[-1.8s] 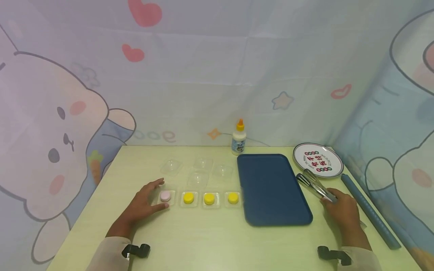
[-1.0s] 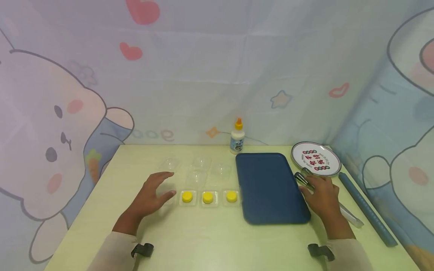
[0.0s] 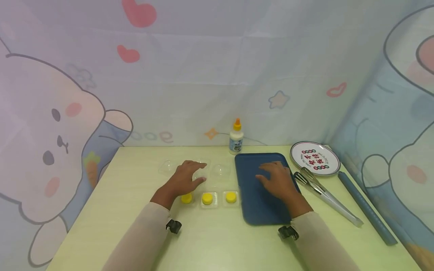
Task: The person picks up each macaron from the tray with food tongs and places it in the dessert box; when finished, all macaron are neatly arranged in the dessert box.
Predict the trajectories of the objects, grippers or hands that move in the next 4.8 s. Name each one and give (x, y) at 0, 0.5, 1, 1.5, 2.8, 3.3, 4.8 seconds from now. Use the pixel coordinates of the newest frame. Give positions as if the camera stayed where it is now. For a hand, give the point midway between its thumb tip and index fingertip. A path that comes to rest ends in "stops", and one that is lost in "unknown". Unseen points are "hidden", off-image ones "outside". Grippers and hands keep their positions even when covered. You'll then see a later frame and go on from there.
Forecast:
clear plastic dome lid: (220, 171) (220, 171) (220, 171) (220, 171) (225, 168) (225, 168) (228, 176)
left hand: (205, 170) (208, 168) (211, 167) (213, 168) (216, 164) (215, 163) (221, 176)
right hand: (254, 170) (237, 169) (227, 169) (222, 172) (231, 166) (232, 163) (230, 174)

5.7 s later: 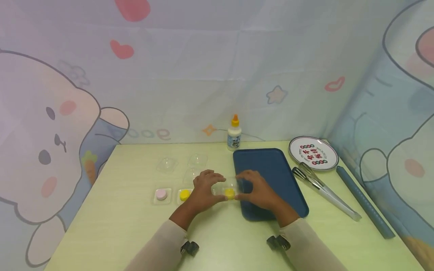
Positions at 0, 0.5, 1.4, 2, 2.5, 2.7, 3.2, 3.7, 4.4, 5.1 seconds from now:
left hand: (224, 185) (223, 188) (223, 189) (223, 190) (222, 190) (222, 190) (214, 180) (197, 172) (188, 170) (188, 169)
right hand: (233, 183) (231, 186) (231, 188) (231, 189) (231, 189) (231, 188) (228, 183) (220, 176) (208, 172) (203, 172)

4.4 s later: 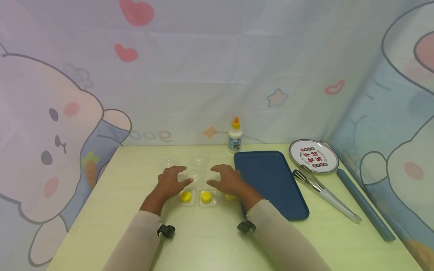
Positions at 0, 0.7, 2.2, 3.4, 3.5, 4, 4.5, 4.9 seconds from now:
clear plastic dome lid: (195, 177) (196, 177) (201, 172) (205, 174) (205, 174) (207, 180) (207, 186) (207, 192)
left hand: (189, 172) (189, 171) (192, 162) (199, 172) (199, 173) (201, 178) (202, 184) (203, 190)
right hand: (209, 173) (204, 173) (210, 166) (211, 169) (211, 170) (211, 177) (211, 183) (211, 187)

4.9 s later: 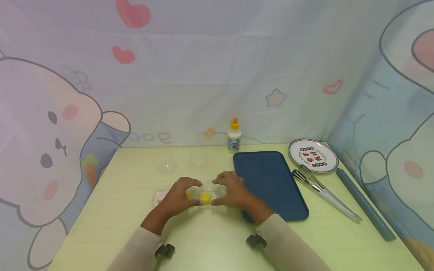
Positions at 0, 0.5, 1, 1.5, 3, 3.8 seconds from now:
left hand: (202, 191) (201, 192) (201, 194) (201, 194) (201, 194) (198, 182)

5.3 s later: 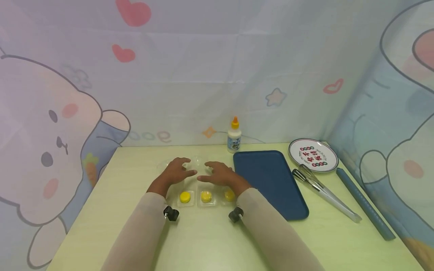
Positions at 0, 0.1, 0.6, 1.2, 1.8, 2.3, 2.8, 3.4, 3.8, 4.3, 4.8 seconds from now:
clear plastic dome lid: (197, 162) (197, 162) (197, 162) (197, 163) (200, 165) (200, 168) (200, 169) (196, 175) (191, 181) (186, 189) (185, 193)
left hand: (193, 164) (194, 164) (194, 165) (191, 160) (191, 161) (193, 163) (195, 163) (192, 172) (188, 178) (184, 186) (183, 190)
right hand: (202, 168) (201, 168) (201, 168) (203, 165) (209, 165) (208, 163) (203, 164) (201, 173) (197, 179) (192, 186) (191, 191)

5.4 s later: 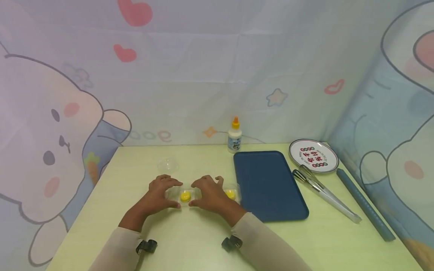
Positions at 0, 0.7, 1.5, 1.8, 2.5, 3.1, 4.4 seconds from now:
left hand: (183, 191) (184, 192) (182, 188) (176, 182) (169, 170) (165, 165) (164, 163)
right hand: (190, 191) (192, 192) (191, 190) (190, 188) (187, 178) (184, 168) (175, 165)

